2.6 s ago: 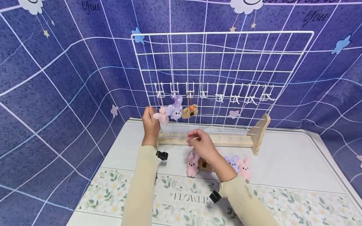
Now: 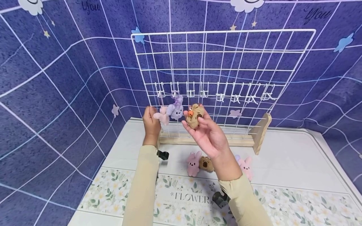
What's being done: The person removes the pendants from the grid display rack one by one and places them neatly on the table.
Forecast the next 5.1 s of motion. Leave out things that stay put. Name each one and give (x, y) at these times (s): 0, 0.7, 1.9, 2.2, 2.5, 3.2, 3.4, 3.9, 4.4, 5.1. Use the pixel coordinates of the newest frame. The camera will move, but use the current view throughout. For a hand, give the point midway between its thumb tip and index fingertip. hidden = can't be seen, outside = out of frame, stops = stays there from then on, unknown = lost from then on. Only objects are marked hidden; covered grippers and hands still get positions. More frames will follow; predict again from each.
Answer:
brown capybara plush pendant: (195, 116) (192, 124) (189, 139) (190, 143) (189, 145) (185, 150) (184, 152) (183, 155) (179, 163) (180, 165)
right hand: (193, 112) (190, 120) (190, 138) (191, 142) (190, 144) (186, 148) (185, 150) (184, 153) (181, 160) (180, 162)

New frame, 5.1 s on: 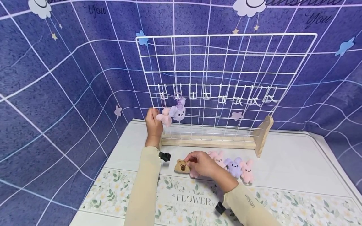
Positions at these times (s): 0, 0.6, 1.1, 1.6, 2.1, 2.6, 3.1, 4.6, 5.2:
purple bunny plush pendant: (179, 112) (179, 112) (179, 112) (179, 112) (179, 112) (180, 115) (181, 114) (185, 127) (181, 136)
right hand: (182, 163) (183, 163) (183, 154) (187, 138) (183, 121) (185, 121) (185, 118) (183, 128) (180, 137)

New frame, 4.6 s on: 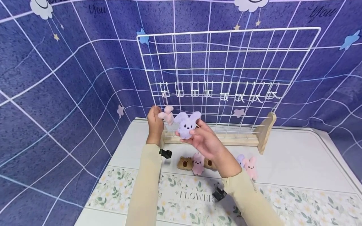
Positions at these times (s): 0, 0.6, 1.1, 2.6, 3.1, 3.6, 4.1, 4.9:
purple bunny plush pendant: (187, 125) (183, 134) (178, 142) (174, 161) stops
right hand: (185, 126) (182, 135) (178, 141) (173, 156) (175, 155) (170, 138) (170, 121) (166, 118)

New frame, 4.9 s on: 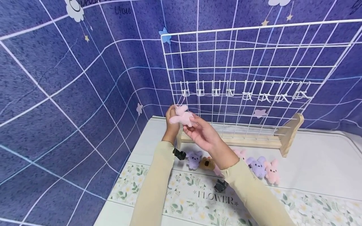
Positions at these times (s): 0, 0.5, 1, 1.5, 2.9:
pink bunny plush pendant: (184, 117) (185, 121) (190, 129) (180, 141) (184, 154)
right hand: (186, 117) (188, 122) (186, 131) (177, 143) (184, 163)

